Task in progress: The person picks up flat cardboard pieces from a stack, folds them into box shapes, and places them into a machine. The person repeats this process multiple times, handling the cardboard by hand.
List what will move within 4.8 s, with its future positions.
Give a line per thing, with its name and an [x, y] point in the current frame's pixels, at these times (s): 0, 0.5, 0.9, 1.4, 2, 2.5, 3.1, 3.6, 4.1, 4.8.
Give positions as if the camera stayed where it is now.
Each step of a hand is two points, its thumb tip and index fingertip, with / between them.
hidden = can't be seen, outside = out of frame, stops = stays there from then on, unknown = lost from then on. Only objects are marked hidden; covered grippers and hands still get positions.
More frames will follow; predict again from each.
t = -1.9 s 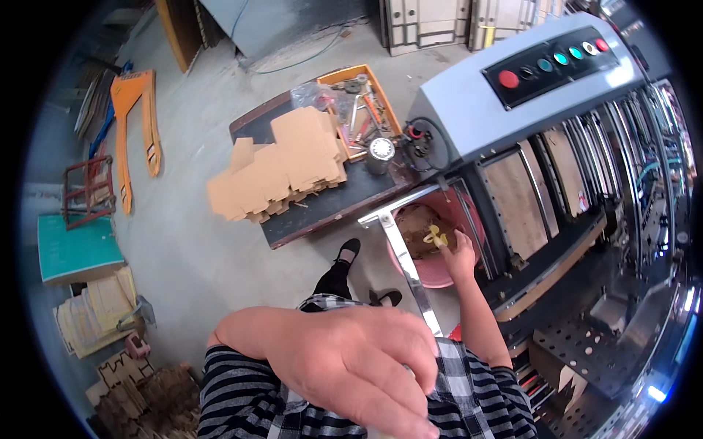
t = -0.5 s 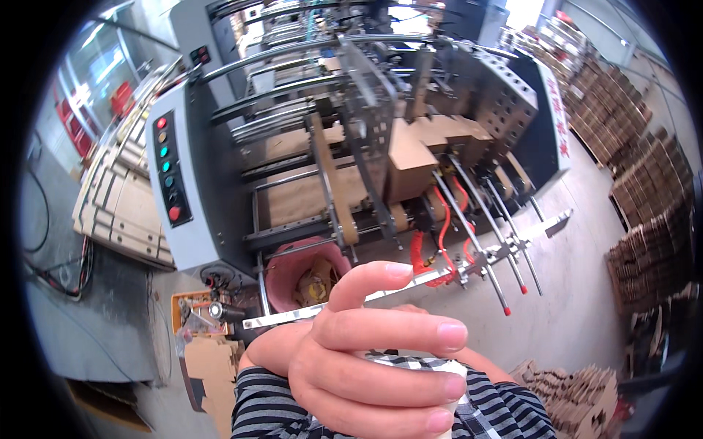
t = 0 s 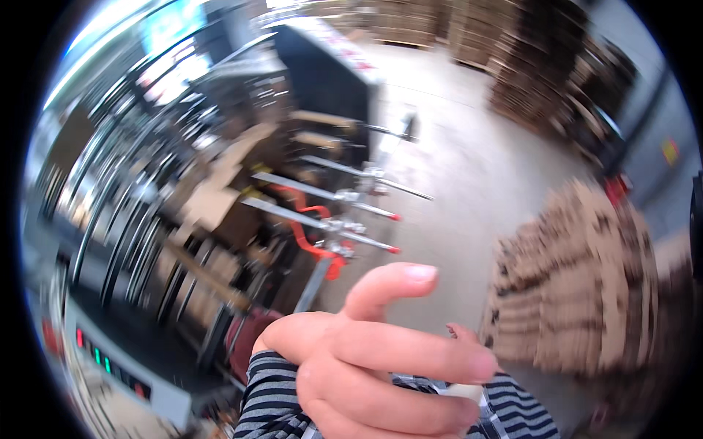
peeled banana: [464, 394] [602, 264] [614, 250] [603, 244] [602, 263] [603, 258] [614, 247] [622, 239] [644, 265] hidden
stack of flat cardboard blanks: hidden [616, 309] [616, 309] [619, 300] [624, 294] [624, 302] [636, 296] stops
left hand: [453, 412]/[447, 437] [602, 278]/[602, 258] [614, 251]/[614, 250] [604, 241]/[605, 243] [603, 261]/[602, 263] [603, 255]/[603, 257] [613, 245]/[616, 246] [621, 238]/[625, 240] [641, 269]/[645, 265] [672, 300]/[671, 305]
right hand: [445, 337]/[446, 328] [513, 406]/[509, 407] [592, 384]/[587, 388] [604, 360]/[594, 366] [607, 358]/[593, 366] [610, 355]/[603, 360] [609, 360]/[615, 361] stops

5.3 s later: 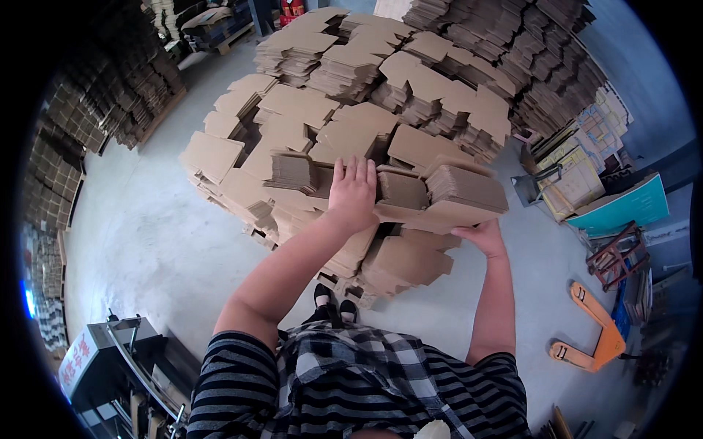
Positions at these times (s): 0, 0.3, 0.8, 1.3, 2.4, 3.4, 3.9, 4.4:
stack of flat cardboard blanks: [382, 194] [384, 196] [387, 193] [382, 195] [105, 378] outside stops
left hand: [376, 216]/[368, 161] [380, 216]/[369, 170] [385, 212]/[375, 157] [377, 211]/[372, 171] outside outside outside outside
right hand: [454, 230]/[462, 204] [449, 233]/[458, 208] [446, 235]/[454, 211] [514, 207]/[532, 176] [110, 337]/[112, 317] outside stops

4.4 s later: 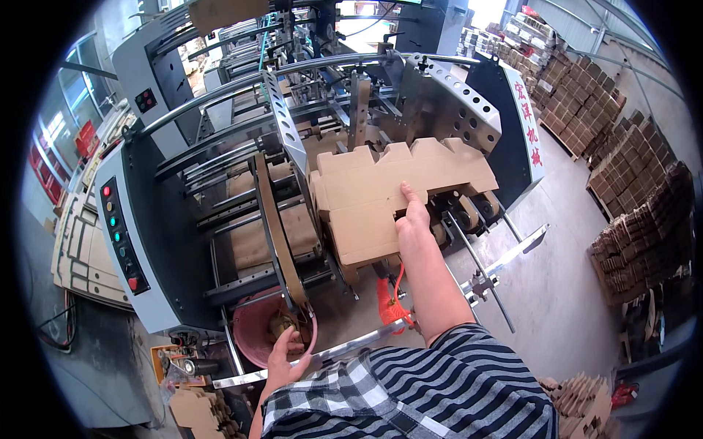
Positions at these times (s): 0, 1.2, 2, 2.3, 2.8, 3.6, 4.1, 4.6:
stack of flat cardboard blanks: [395, 184] [380, 180] [377, 170] [377, 169] [377, 169] [368, 173] stops
left hand: [310, 360]/[290, 328] [346, 257]/[322, 230] [346, 260]/[328, 240] [373, 259]/[367, 244] [372, 247]/[375, 242] [386, 253]/[387, 240] [360, 261]/[358, 244] [375, 251]/[373, 244]
right hand: [403, 182]/[407, 187] [382, 188]/[385, 190] [376, 177]/[373, 187] [435, 185]/[437, 187] [429, 187]/[433, 187] [376, 203]/[373, 211] [377, 195]/[392, 208] [411, 180]/[413, 183]

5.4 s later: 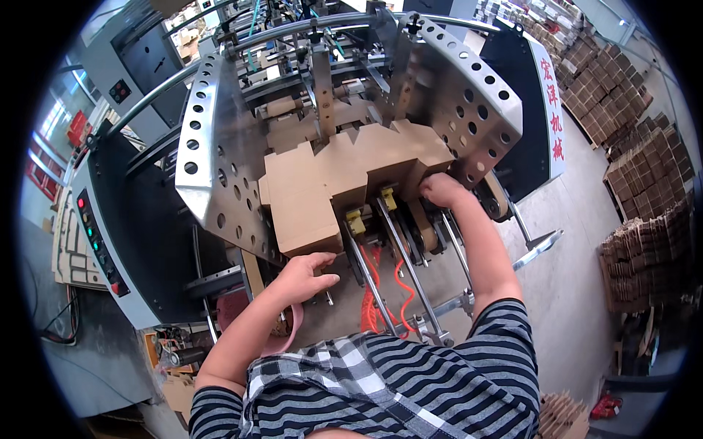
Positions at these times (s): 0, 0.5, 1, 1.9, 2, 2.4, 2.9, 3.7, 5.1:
stack of flat cardboard blanks: [193, 411] [193, 411] [193, 411] [193, 411] [193, 411] [193, 411] [193, 411] [203, 420] [189, 430]
left hand: [334, 276]/[330, 255] [331, 270]/[327, 251] [322, 321]/[323, 302] [306, 396]/[305, 383] [307, 399]/[306, 386] [297, 394]/[306, 398] outside outside outside
right hand: [427, 194]/[427, 194] [431, 179]/[434, 179] [431, 178]/[431, 176] [432, 186]/[433, 179] [424, 186]/[427, 179] [325, 249]/[320, 250] [235, 431]/[239, 427] [182, 373]/[183, 359] [178, 386]/[176, 377]

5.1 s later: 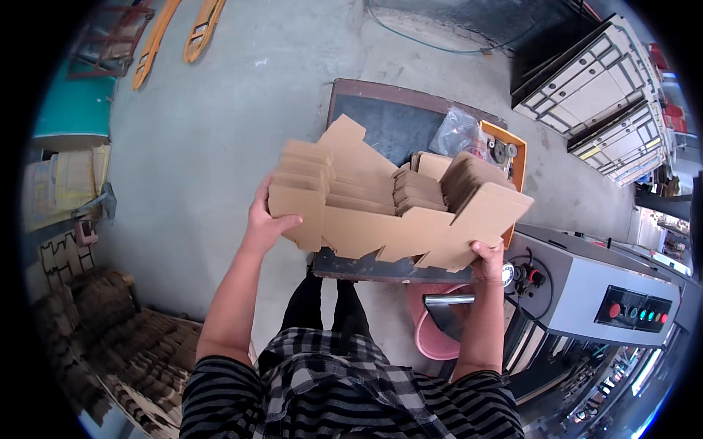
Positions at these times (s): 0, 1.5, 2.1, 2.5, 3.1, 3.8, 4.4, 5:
stack of flat cardboard blanks: [387, 214] [392, 222] [391, 224] [389, 216] [387, 216] [489, 377] [477, 389] [473, 399]
left hand: [302, 219]/[278, 172] [381, 239]/[390, 182] [371, 228]/[382, 188] [375, 224]/[381, 179] [371, 212]/[381, 180] [440, 370]/[488, 322] [473, 391]/[471, 368] [482, 401]/[467, 377]
right hand: [473, 246]/[477, 225] [462, 243]/[477, 209] [463, 242]/[477, 212] [453, 241]/[475, 204] [457, 241]/[467, 216] [487, 421]/[508, 387] [498, 415]/[488, 400] [498, 411]/[483, 398]

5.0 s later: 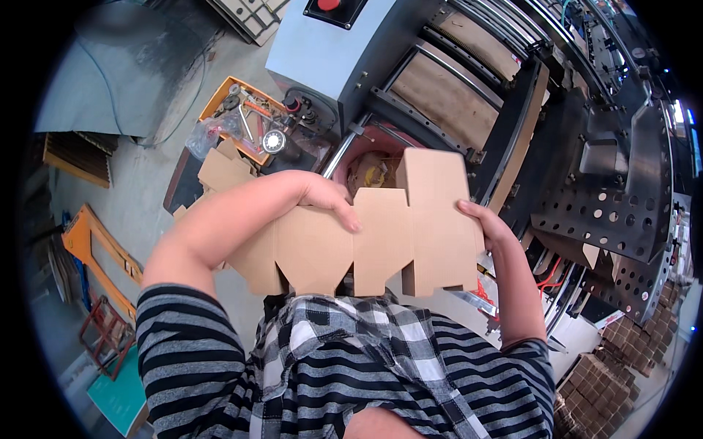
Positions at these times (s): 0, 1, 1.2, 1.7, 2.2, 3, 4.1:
stack of flat cardboard blanks: [351, 239] [369, 198] [363, 210] [352, 220] [358, 217] [357, 223] [199, 263]
left hand: [356, 232]/[352, 225] [336, 223]/[350, 169] [335, 240]/[351, 177] [336, 238]/[345, 198] [348, 237]/[353, 202] [350, 241]/[352, 205] [200, 293]/[183, 250]
right hand: [461, 205]/[449, 209] [480, 251]/[486, 208] [467, 271]/[484, 231] [511, 275]/[516, 244] [418, 236]/[418, 224] [432, 207]/[431, 200] [251, 228]/[240, 166]

